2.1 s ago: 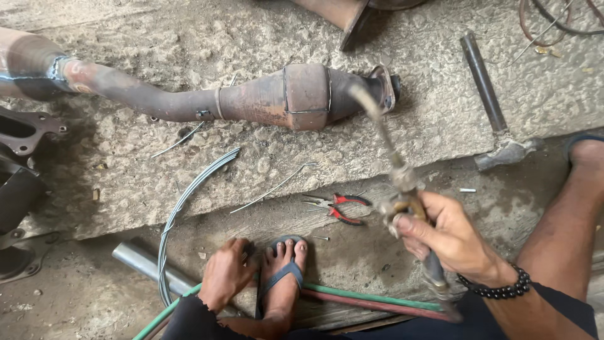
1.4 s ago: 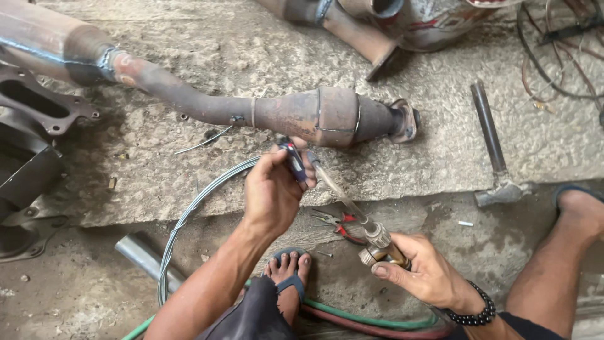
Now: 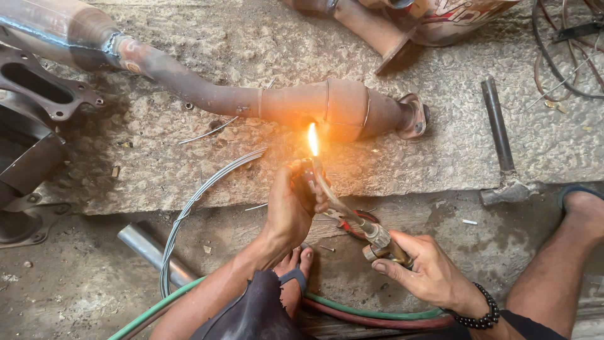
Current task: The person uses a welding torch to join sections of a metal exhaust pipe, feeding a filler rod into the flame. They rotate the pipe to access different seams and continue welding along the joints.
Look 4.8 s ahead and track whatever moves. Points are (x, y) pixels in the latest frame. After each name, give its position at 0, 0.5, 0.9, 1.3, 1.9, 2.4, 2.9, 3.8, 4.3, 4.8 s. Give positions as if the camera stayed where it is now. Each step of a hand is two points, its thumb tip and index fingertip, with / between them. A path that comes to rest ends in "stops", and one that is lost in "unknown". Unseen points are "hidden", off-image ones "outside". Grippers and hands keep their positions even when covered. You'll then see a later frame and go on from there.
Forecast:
brass welding torch: (379, 240) (470, 198) (500, 189) (569, 175) (415, 239) (410, 246) (443, 214) (409, 197) (402, 185) (402, 185)
blue lighter: (304, 178) (243, 172) (235, 183) (235, 183) (235, 183) (235, 183) (235, 183) hidden hidden hidden
thin filler rod: (257, 207) (257, 207) (257, 207) (257, 207) (257, 207) (257, 207) (324, 198) (400, 160) (408, 150) (402, 149)
green and red gas hoses: (326, 308) (326, 308) (326, 308) (230, 319) (173, 330) (197, 243) stops
left hand: (301, 163)/(318, 181) (252, 175)/(237, 165) (303, 263)/(301, 252) (289, 260)/(289, 250) (300, 264)/(300, 254) (269, 213)/(266, 203) (269, 213)/(270, 210) (308, 176)/(312, 175) (315, 148)/(320, 149) (311, 148)/(317, 150)
right hand: (375, 266)/(366, 253) (454, 232)/(437, 210) (481, 221)/(465, 199) (544, 193)/(535, 205) (412, 250)/(381, 248) (410, 259)/(393, 246) (453, 220)/(422, 234) (407, 204)/(395, 222) (398, 191)/(385, 212) (397, 191)/(385, 213)

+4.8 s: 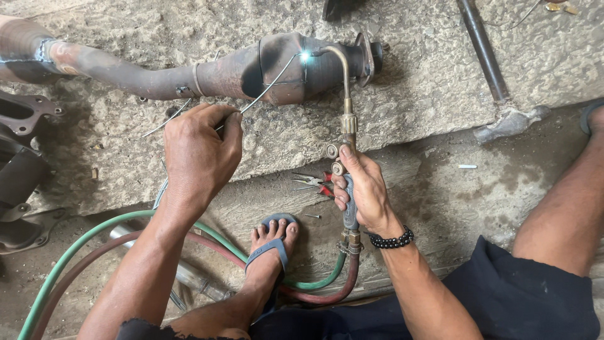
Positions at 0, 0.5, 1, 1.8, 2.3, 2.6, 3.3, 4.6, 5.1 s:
brass welding torch: (349, 137) (348, 137) (348, 138) (351, 135) (352, 135) (351, 135) (352, 135) (271, 149) (272, 148)
thin filler rod: (264, 92) (265, 92) (265, 93) (264, 92) (263, 91) (262, 91) (256, 93) (220, 112) (220, 110)
left hand: (232, 115)/(240, 115) (233, 114)/(240, 113) (233, 115)/(240, 116) (233, 115)/(240, 114) (232, 114)/(239, 113) (233, 114)/(240, 114) (228, 113)/(236, 113) (203, 140)/(207, 137) (201, 139)/(207, 134)
right hand: (343, 144)/(338, 170) (344, 144)/(337, 170) (344, 144)/(337, 170) (347, 145)/(342, 168) (348, 142)/(342, 168) (349, 142)/(342, 168) (349, 143)/(342, 167) (260, 170)/(276, 178) (261, 168)/(276, 177)

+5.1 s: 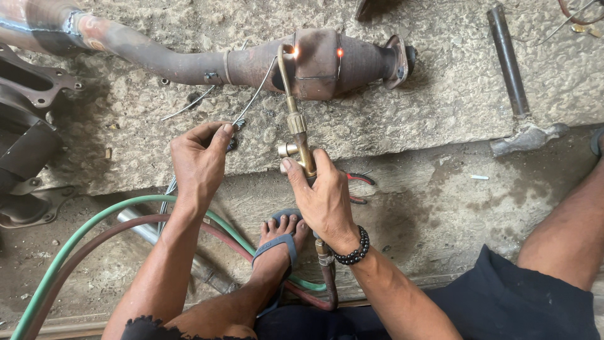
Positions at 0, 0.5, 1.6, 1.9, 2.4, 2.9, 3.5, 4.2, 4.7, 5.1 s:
brass welding torch: (302, 142) (302, 141) (302, 142) (303, 141) (301, 141) (303, 141) (405, 165) (456, 180) (466, 186) (460, 184)
thin filler rod: (253, 99) (253, 99) (255, 99) (256, 98) (247, 103) (267, 141) (272, 142) stops
rusty bent exhaust pipe: (210, 68) (210, 68) (210, 68) (210, 68) (210, 68) (210, 68) (210, 68) (212, 64) (213, 12) outside
left hand: (227, 127)/(234, 123) (230, 126)/(236, 123) (231, 126)/(237, 123) (231, 124)/(238, 121) (221, 128)/(230, 127) (242, 160)/(249, 160) (219, 118)/(217, 101) (178, 65)/(182, 52) (154, 31)/(177, 15) outside
right hand: (290, 161)/(303, 172) (290, 161)/(303, 172) (290, 159)/(301, 168) (292, 162)/(302, 169) (291, 161)/(303, 169) (292, 160)/(303, 170) (384, 191)/(376, 170) (438, 203)/(426, 196) (445, 208)/(434, 200) (444, 207)/(429, 201)

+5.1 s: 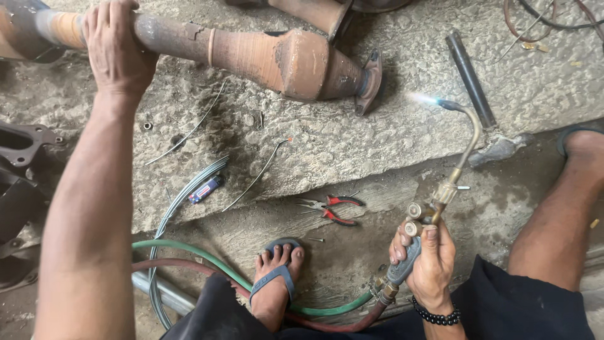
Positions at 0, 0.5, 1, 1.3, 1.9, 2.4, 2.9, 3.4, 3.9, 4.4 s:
brass welding torch: (441, 203) (438, 203) (423, 198) (420, 193) (387, 166) (380, 165) (386, 162) (380, 164) stops
thin filler rod: (260, 176) (260, 176) (260, 176) (260, 176) (264, 170) (274, 163) (326, 113) (360, 104) stops
rusty bent exhaust pipe: (193, 42) (207, 53) (208, 58) (208, 57) stops
left hand: (145, 32)/(134, 14) (162, 63)/(162, 46) (162, 80)/(166, 56) (171, 87)/(165, 17) (239, 209)/(236, 201) (233, 203)/(232, 200) (254, 140)/(259, 137) (266, 126)/(282, 130) (260, 134)/(283, 129) (258, 133)/(282, 130)
right hand: (429, 227)/(414, 221) (429, 226)/(411, 220) (422, 218)/(401, 217) (419, 211)/(399, 214) (383, 174)/(373, 196) (376, 172)/(369, 193) (388, 174)/(379, 196) (376, 179)/(366, 191) stops

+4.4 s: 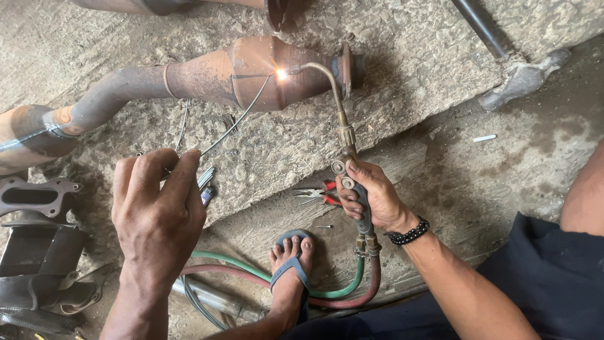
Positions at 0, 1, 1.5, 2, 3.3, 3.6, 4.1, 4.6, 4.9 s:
right hand: (347, 166)/(345, 181) (348, 166)/(348, 182) (349, 164)/(344, 184) (348, 165)/(343, 179) (351, 164)/(337, 169) (350, 166)/(348, 183) (349, 165)/(343, 184) (350, 164)/(345, 183) (350, 166)/(340, 174)

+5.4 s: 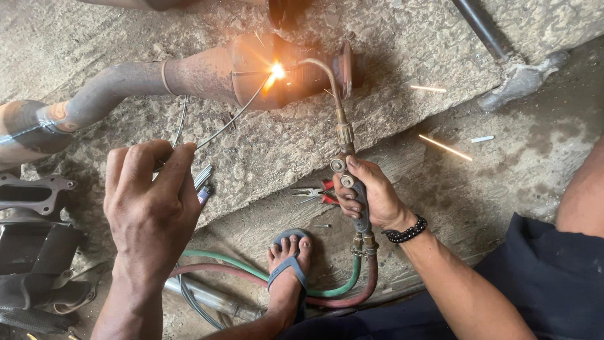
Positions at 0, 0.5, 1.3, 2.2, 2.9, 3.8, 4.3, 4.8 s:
thin filler rod: (235, 117) (231, 116) (226, 116) (215, 115) (214, 120) (210, 123) (205, 123) (203, 121)
left hand: (168, 162)/(191, 150) (167, 155)/(187, 145) (166, 155)/(183, 148) (166, 149)/(171, 145) (172, 145)/(175, 145) (169, 144)/(173, 146) (165, 141)/(167, 147) (163, 143)/(165, 143)
right hand: (348, 160)/(344, 183) (346, 160)/(342, 188) (345, 161)/(341, 186) (344, 161)/(337, 182) (345, 162)/(339, 183) (339, 167)/(331, 181) stops

